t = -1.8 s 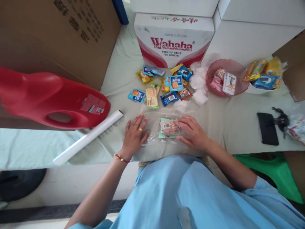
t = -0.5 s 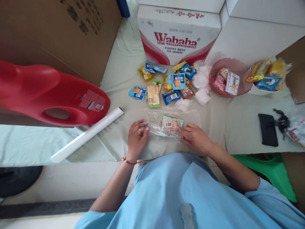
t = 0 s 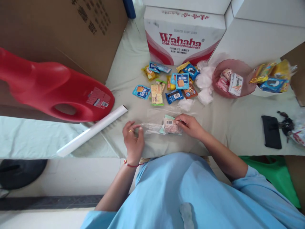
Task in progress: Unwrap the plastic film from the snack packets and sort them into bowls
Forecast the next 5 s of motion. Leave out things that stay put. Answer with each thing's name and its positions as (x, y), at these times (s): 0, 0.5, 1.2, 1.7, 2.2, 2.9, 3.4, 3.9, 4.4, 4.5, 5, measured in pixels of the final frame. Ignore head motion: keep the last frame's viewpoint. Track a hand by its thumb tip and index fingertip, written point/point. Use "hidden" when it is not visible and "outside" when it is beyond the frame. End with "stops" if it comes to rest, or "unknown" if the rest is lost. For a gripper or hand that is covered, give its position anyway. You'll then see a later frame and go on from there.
mint green and pink snack packets: (171, 125) (168, 126) (174, 127) (168, 125) (169, 124) (170, 125) (170, 126) (169, 126) (167, 129) stops
clear plastic film sheet: (162, 125) (165, 125) (172, 127) (167, 125) (166, 124) (172, 126) (182, 137) (176, 133) (169, 129) (168, 130) (167, 131)
left hand: (140, 127)/(140, 126) (168, 144)/(175, 137) (169, 131)/(174, 126) (170, 131)/(172, 131) (147, 118)/(141, 114) (171, 141)/(180, 129) (169, 142)/(180, 127) (169, 142)/(178, 125) (173, 137)/(164, 121) (172, 135)/(164, 121) (169, 133)/(164, 127)
right hand: (176, 122)/(174, 124) (176, 125)/(174, 128) (175, 114)/(174, 111) (170, 123)/(169, 124) (167, 134)/(160, 130) (176, 152)/(170, 147) (201, 140)/(192, 134) (182, 136)/(177, 136) (169, 125)/(167, 125) (167, 125)/(166, 124) (165, 124)/(165, 121)

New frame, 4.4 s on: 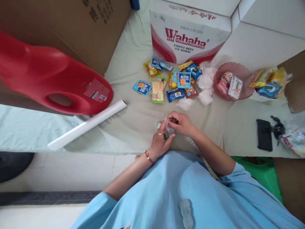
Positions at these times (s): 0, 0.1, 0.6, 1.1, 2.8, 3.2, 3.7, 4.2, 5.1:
mint green and pink snack packets: (167, 127) (167, 127) (165, 129) (164, 128) (223, 80) (226, 82) stops
clear plastic film sheet: (168, 127) (168, 127) (166, 129) (165, 130) (223, 80) hidden hidden hidden hidden
clear plastic film sheet: (186, 104) (186, 104) (186, 104) (186, 104) (186, 104) (186, 104) (191, 113) (186, 125) (182, 127)
left hand: (172, 135)/(164, 118) (171, 133)/(164, 119) (168, 131)/(163, 125) (161, 125)/(156, 123) (151, 140)/(156, 138) (151, 140)/(156, 137) (167, 134)/(166, 131) (178, 123)/(174, 125) (167, 117)/(163, 120)
right hand: (169, 123)/(167, 122) (167, 123)/(166, 122) (165, 122)/(165, 119) (164, 121)/(168, 120) (224, 78)/(227, 83) (202, 98)/(198, 100) (191, 112)/(190, 113) (200, 124)/(199, 126) (198, 121)/(197, 126)

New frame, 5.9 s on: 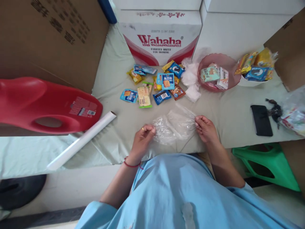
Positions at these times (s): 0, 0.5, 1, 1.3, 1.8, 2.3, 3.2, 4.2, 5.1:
clear plastic film sheet: (174, 125) (171, 122) (168, 124) (164, 132) (158, 128) (159, 118) (170, 127) (175, 129) (173, 123)
left hand: (155, 130)/(153, 133) (144, 130)/(141, 134) (149, 136)/(142, 132) (149, 141)/(146, 135) (128, 137)/(126, 131) (164, 134)/(167, 125) (146, 136)/(144, 140) (150, 142)/(154, 126) (150, 129)/(157, 125)
right hand: (195, 118)/(196, 121) (202, 117)/(204, 115) (167, 134)/(164, 135) (180, 124)/(180, 125) (165, 105)/(165, 107) (162, 93)/(161, 95) (188, 108)/(187, 109) (197, 109)/(196, 108) (152, 151)/(147, 151)

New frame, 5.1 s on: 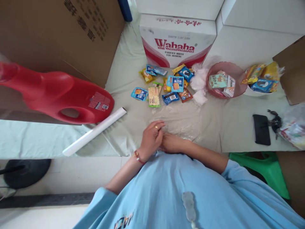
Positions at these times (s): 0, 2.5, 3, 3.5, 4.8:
yellow and green cracker packets: (154, 96) hidden (152, 94) (167, 101) (173, 125)
left hand: (158, 127)/(164, 124) (162, 126)/(161, 115) (162, 126)/(161, 115) (162, 125)/(161, 115) (161, 124)/(158, 112)

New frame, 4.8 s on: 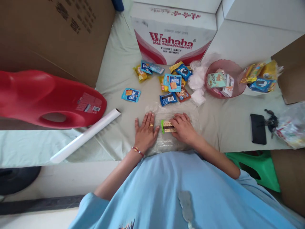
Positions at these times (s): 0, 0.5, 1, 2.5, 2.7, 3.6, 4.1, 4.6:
clear plastic film sheet: (172, 130) (172, 130) (172, 130) (170, 121) (169, 120) (166, 127) (174, 127) (180, 127)
left hand: (158, 126)/(155, 113) (155, 127)/(152, 115) (148, 146)/(153, 142) (167, 128)/(171, 124) (168, 128)/(172, 125) (136, 124)/(143, 119) (166, 128)/(166, 130) (171, 138)/(176, 126)
right hand: (173, 131)/(169, 121) (176, 133)/(172, 123) (194, 149)/(191, 149) (175, 109)/(170, 105) (172, 109)/(170, 101) (176, 132)/(167, 130) (174, 134)/(169, 133) (192, 129)/(193, 123)

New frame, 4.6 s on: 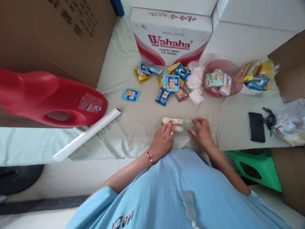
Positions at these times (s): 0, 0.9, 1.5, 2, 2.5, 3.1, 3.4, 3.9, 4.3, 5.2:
clear plastic film sheet: (179, 125) (170, 122) (172, 118) (199, 93) (221, 70) hidden hidden hidden hidden hidden
yellow and green cracker packets: (174, 125) (170, 122) (172, 118) (199, 92) (222, 70) (226, 71) stops
folded plastic film piece: (196, 97) (196, 97) (196, 97) (196, 97) (196, 97) (197, 102) (192, 112) (180, 121) (179, 123) (175, 119)
folded plastic film piece: hidden hidden hidden hidden hidden (194, 104) (183, 111) stops
left hand: (170, 136)/(175, 125) (156, 134)/(160, 129) (162, 127)/(160, 122) (145, 140)/(146, 135) (147, 141)/(150, 137) (145, 138)/(148, 136) (168, 126)/(167, 122) (182, 128)/(181, 126) (168, 125)/(167, 129) (172, 127)/(163, 116)
right hand: (191, 127)/(192, 122) (168, 134)/(166, 125) (174, 123)/(172, 115) unknown

